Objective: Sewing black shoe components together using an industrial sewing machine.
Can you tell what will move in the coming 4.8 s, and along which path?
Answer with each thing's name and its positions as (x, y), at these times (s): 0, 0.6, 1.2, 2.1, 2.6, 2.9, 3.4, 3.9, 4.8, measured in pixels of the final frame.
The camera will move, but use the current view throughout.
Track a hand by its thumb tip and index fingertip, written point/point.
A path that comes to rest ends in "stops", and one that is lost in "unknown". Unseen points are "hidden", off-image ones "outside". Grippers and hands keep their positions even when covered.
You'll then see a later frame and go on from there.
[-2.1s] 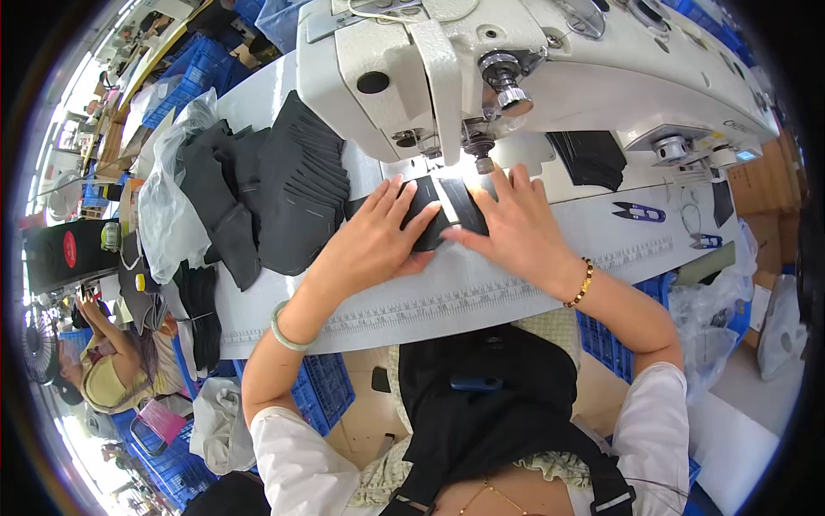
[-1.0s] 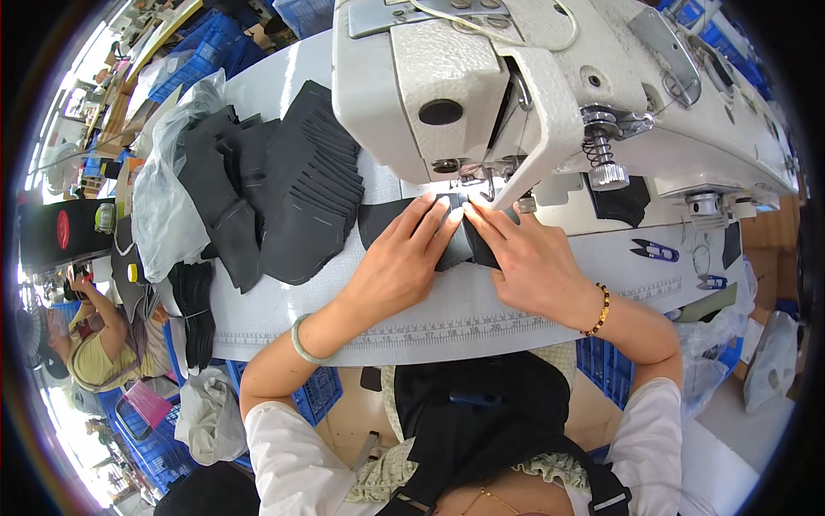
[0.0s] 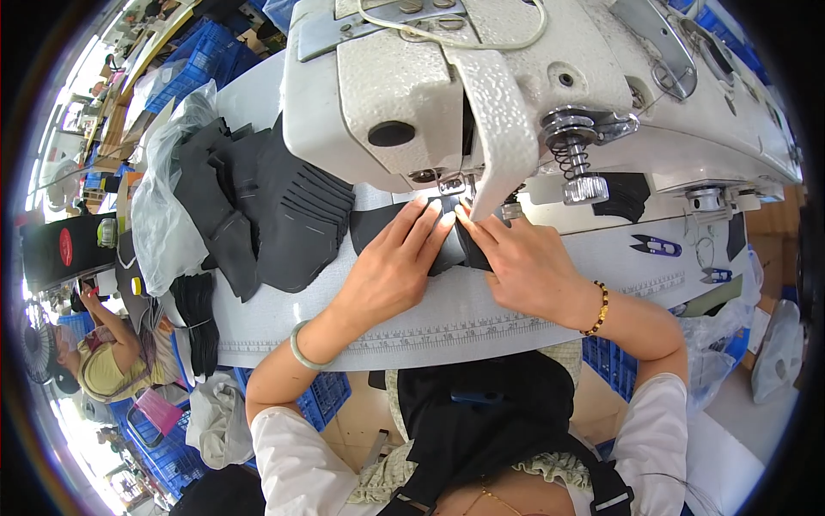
large black shoe panel: (396, 231) (390, 215) (391, 214) (387, 211) (388, 203) (392, 199) (394, 204) (398, 200) (406, 203)
small black shoe panel: (477, 243) (478, 225) (479, 228) (473, 220) (473, 214) (468, 207) stops
left hand: (420, 262)/(439, 219) (417, 242)/(439, 200) (419, 241)/(437, 207) (409, 244)/(448, 209) (409, 227)/(433, 199) (411, 225)/(440, 208) (411, 227)/(437, 208) (415, 222)/(436, 202) (406, 224)/(433, 207)
right hand: (494, 257)/(481, 226) (495, 233)/(488, 219) (494, 233)/(491, 220) (494, 232)/(487, 220) (488, 221)/(495, 219) (498, 222)/(489, 208) (499, 222)/(499, 216) (496, 225)/(501, 220) (493, 227)/(501, 227)

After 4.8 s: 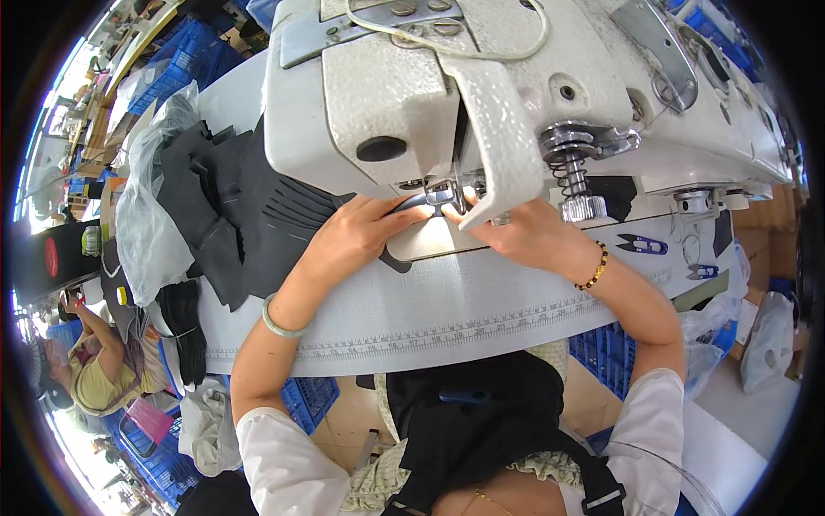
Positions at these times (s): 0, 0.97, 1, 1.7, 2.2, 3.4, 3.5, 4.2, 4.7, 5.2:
large black shoe panel: (392, 205) hidden hidden hidden (305, 88) (345, 318) (350, 319) (222, 211) hidden hidden
small black shoe panel: (455, 208) hidden hidden hidden (318, 17) (427, 272) (426, 272) (192, 159) hidden hidden
large black shoe panel: hidden hidden hidden hidden hidden (272, 258) (272, 258) (272, 258) (295, 252) (305, 269)
small black shoe panel: hidden hidden hidden hidden hidden hidden hidden (607, 197) (597, 185) (530, 216)
left hand: (392, 226)/(420, 209) (385, 189)/(390, 176) (385, 190)/(391, 177) (403, 130)/(412, 95) (271, 54)/(263, 68) (339, 297)/(342, 278) (350, 292)/(345, 279) (249, 246)/(213, 236) (319, 258)/(279, 252) (330, 274)/(303, 245)
right hand: (480, 227)/(488, 227) (483, 189)/(488, 186) (484, 187)/(489, 183) (501, 195)/(506, 193) (520, 158)/(523, 155) (387, 270)/(380, 273) (386, 274)/(382, 276) (480, 315)/(484, 303) (587, 159)/(609, 156) (521, 226)/(523, 199)

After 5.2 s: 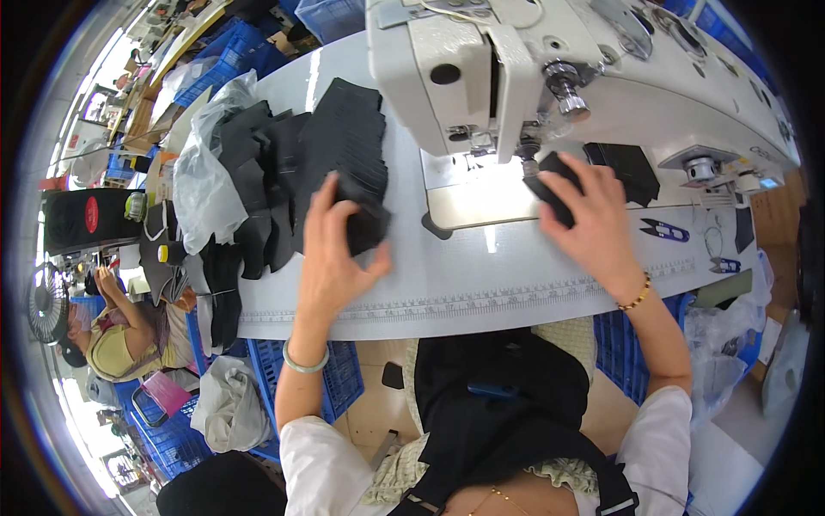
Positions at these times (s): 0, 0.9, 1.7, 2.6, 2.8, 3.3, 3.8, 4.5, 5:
large black shoe panel: (358, 217) (429, 206) (432, 201) (429, 189) (428, 189) (428, 192) (426, 185) (419, 183) (425, 174)
small black shoe panel: (557, 188) (504, 205) (500, 210) (505, 204) (504, 205) (504, 208) (503, 199) (497, 194) (496, 189)
left hand: (375, 242)/(354, 209) (449, 231)/(468, 199) (450, 252)/(472, 196) (450, 237)/(472, 186) (452, 235)/(471, 186) (449, 237)/(470, 192) (449, 229)/(470, 187) (444, 222)/(465, 188) (448, 212)/(464, 189)
right hand: (551, 207)/(552, 180) (528, 230)/(495, 194) (523, 230)/(503, 197) (521, 222)/(510, 197) (520, 225)/(513, 201) (517, 222)/(523, 219) (518, 214)/(500, 189) (510, 210)/(508, 200) (518, 208)/(517, 199)

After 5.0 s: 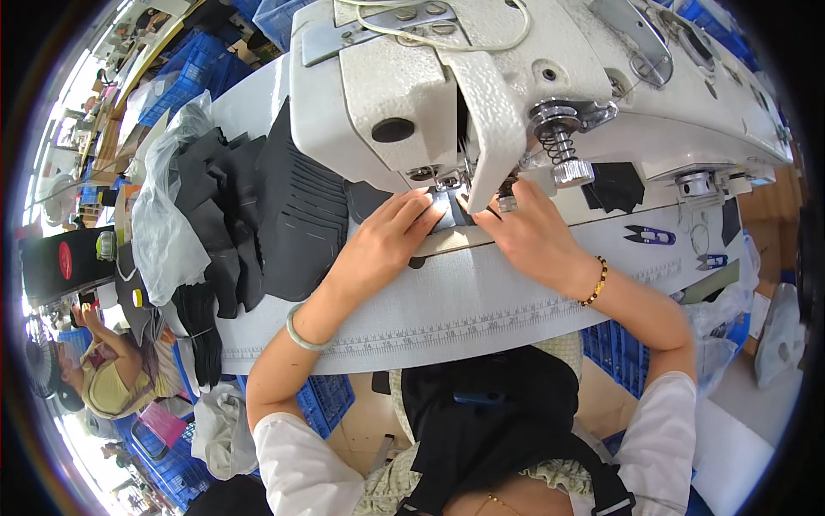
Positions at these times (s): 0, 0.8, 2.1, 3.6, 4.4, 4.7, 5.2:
large black shoe panel: (389, 206) (391, 205) (400, 201) hidden hidden (369, 157) (394, 180)
small black shoe panel: (469, 212) (466, 205) (463, 196) hidden hidden hidden hidden
left hand: (419, 234)/(434, 208) (415, 230)/(433, 202) (413, 216)/(428, 201) (404, 208)/(423, 193) (397, 198)/(408, 188) (414, 201)/(427, 183) (384, 156)/(386, 148)
right hand: (494, 224)/(492, 215) (485, 216)/(495, 212) (499, 200)/(500, 200) (504, 197)/(496, 193) (502, 191)/(503, 188) (509, 187)/(512, 187) (520, 200)/(527, 187)

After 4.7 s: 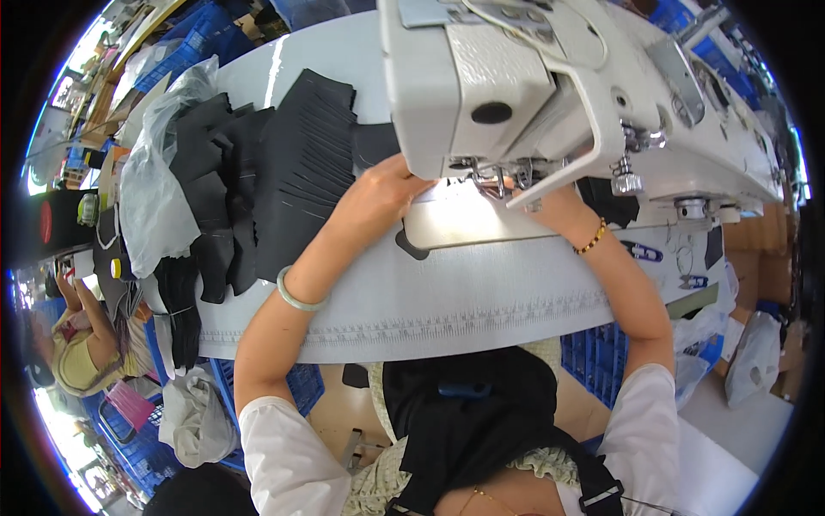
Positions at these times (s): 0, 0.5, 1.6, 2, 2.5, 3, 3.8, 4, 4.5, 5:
large black shoe panel: (376, 144) (400, 170) (315, 320) (385, 321) (389, 312) (396, 314) (219, 266) (227, 252) (218, 282) (218, 282)
small black shoe panel: hidden hidden (393, 259) (472, 273) (477, 271) (478, 269) (196, 201) (212, 197) (220, 218) (220, 218)
large black shoe panel: hidden hidden hidden hidden hidden (301, 248) (301, 248) (301, 248) (305, 248) (356, 253)
left hand: (417, 193)/(432, 177) (394, 145)/(396, 138) (333, 278)/(327, 272) (416, 283)/(418, 272) (411, 276)/(415, 267) (424, 275)/(423, 266) (191, 237)/(192, 240) (206, 232)/(194, 237) (325, 274)/(285, 224) (368, 291)/(375, 234)
right hand: (510, 190)/(512, 191) (520, 204)/(527, 191) (481, 267)/(495, 266) (451, 266)/(436, 254) (446, 264)/(436, 254) (452, 261)/(451, 255) (641, 265)/(645, 240) (636, 265)/(641, 243) (581, 229)/(592, 213) (590, 173)/(613, 164)

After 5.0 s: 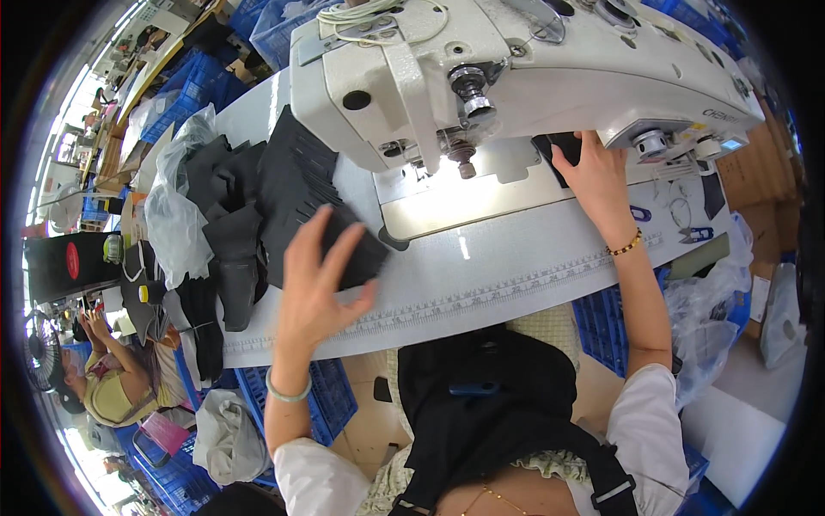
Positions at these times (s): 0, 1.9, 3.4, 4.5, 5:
large black shoe panel: (346, 249) (393, 229) (383, 215) (381, 211) (376, 205)
small black shoe panel: (565, 155) (460, 218) (453, 208) (453, 206) (450, 200)
left hand: (362, 283)/(357, 229) (416, 263)/(432, 210) (409, 244)/(424, 193) (406, 237)/(421, 203) (399, 227)/(414, 193)
right hand: (557, 144)/(578, 131) (475, 232)/(473, 221) (469, 218)/(464, 208) (463, 221)/(462, 209) (459, 208)/(467, 203)

